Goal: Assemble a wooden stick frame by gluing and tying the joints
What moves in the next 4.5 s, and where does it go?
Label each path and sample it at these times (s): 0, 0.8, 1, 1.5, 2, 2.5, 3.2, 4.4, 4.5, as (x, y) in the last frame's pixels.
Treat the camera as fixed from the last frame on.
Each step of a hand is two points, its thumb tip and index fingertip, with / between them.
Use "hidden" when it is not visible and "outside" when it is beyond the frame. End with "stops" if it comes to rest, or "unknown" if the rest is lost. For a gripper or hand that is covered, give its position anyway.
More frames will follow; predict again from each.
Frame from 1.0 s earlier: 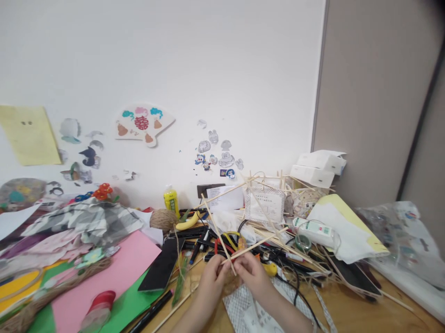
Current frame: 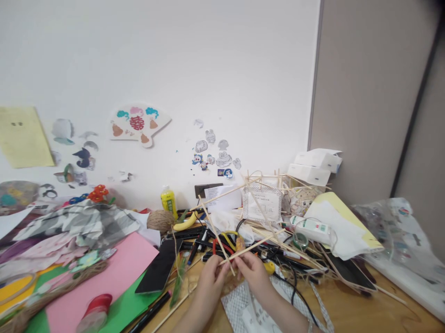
right hand: (234, 255)/(231, 263) (237, 252)/(233, 266) (237, 253)/(232, 265) (236, 254)/(234, 267) (237, 253)/(233, 266) (236, 253)/(233, 265) (237, 253)/(233, 263) (240, 251)/(238, 258) (238, 253)/(237, 253)

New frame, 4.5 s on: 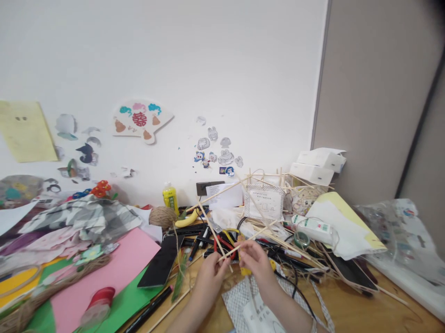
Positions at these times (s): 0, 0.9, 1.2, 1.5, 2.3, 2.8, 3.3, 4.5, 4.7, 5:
square wooden stick frame: (236, 216) (240, 219) (240, 220) (240, 224) (240, 221) (236, 218) (237, 219) (268, 297) stops
left hand: (228, 258)/(225, 269) (231, 261)/(231, 266) (229, 261)/(229, 267) (228, 261)/(228, 267) (228, 261)/(227, 270) (229, 259)/(228, 267) (229, 262)/(227, 270) (221, 264)/(224, 264) (221, 266)/(225, 250) (223, 266)/(226, 252)

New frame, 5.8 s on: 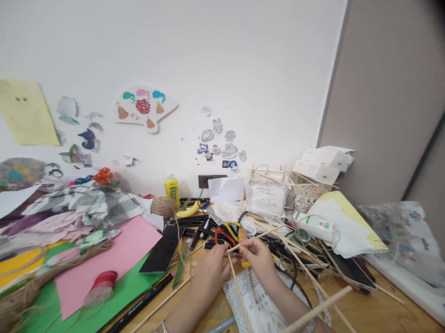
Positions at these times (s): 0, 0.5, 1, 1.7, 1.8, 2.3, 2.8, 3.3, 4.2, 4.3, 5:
square wooden stick frame: (273, 282) (269, 276) (269, 275) (266, 272) (267, 273) (265, 265) (256, 246) (247, 230) (245, 220) (245, 218) (242, 215)
left hand: (229, 261)/(230, 251) (230, 259)/(231, 252) (229, 259)/(230, 251) (228, 257)/(228, 255) (227, 257)/(226, 257) (226, 256)/(224, 260) unknown

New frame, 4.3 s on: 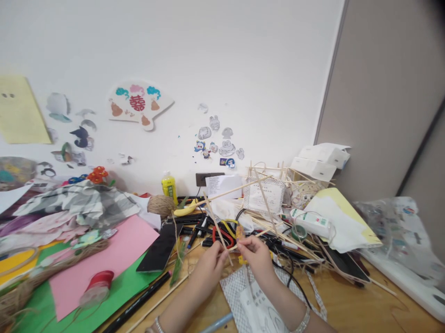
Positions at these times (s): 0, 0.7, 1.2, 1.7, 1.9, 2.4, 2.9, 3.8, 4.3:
right hand: (236, 243)/(239, 246) (236, 243)/(239, 248) (236, 243)/(240, 247) (236, 242)/(239, 246) (236, 242)/(239, 246) (237, 243)/(237, 242) (240, 244)/(237, 247) (240, 244)/(237, 249) (233, 253)/(232, 260)

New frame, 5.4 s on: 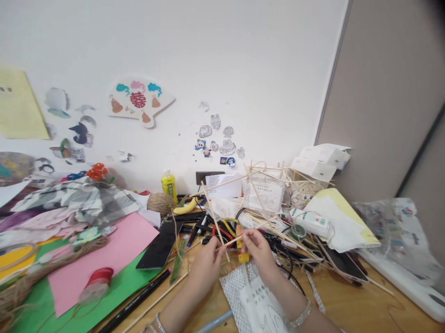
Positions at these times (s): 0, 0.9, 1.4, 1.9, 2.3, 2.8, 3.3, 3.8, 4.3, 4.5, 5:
square wooden stick frame: (236, 208) (225, 203) (220, 201) (205, 192) (212, 199) (245, 223) (255, 236) (248, 216) (248, 227) (247, 217) (256, 230)
left hand: (223, 246)/(221, 254) (219, 240)/(216, 249) (215, 238)/(213, 246) (205, 231)/(205, 240) (211, 235)/(211, 244) (222, 248)/(221, 254) stops
right hand: (243, 234)/(241, 237) (252, 227)/(248, 235) (250, 229)/(248, 233) (275, 220)/(275, 220) (264, 221)/(262, 220) (238, 237)/(235, 246) (237, 237)/(235, 243) (236, 240)/(239, 247) (236, 249)/(237, 253) (240, 247)/(241, 251) (236, 236)/(237, 247)

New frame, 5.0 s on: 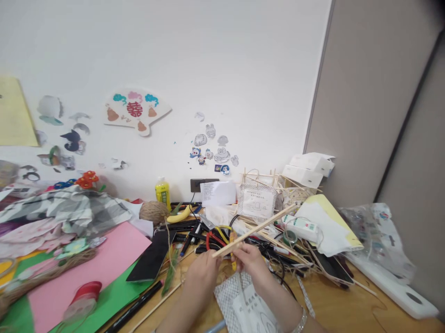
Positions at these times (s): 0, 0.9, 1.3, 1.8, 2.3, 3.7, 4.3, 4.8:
square wooden stick frame: (249, 237) (251, 243) (244, 233) (241, 226) (239, 227) (234, 221) (234, 232) (223, 217)
right hand: (229, 244)/(231, 255) (229, 248)/(227, 248) (231, 247)/(228, 246) (231, 245)/(227, 248) (231, 244)/(233, 254) (234, 254)/(233, 265) (235, 253)/(239, 265) (230, 262)/(236, 275)

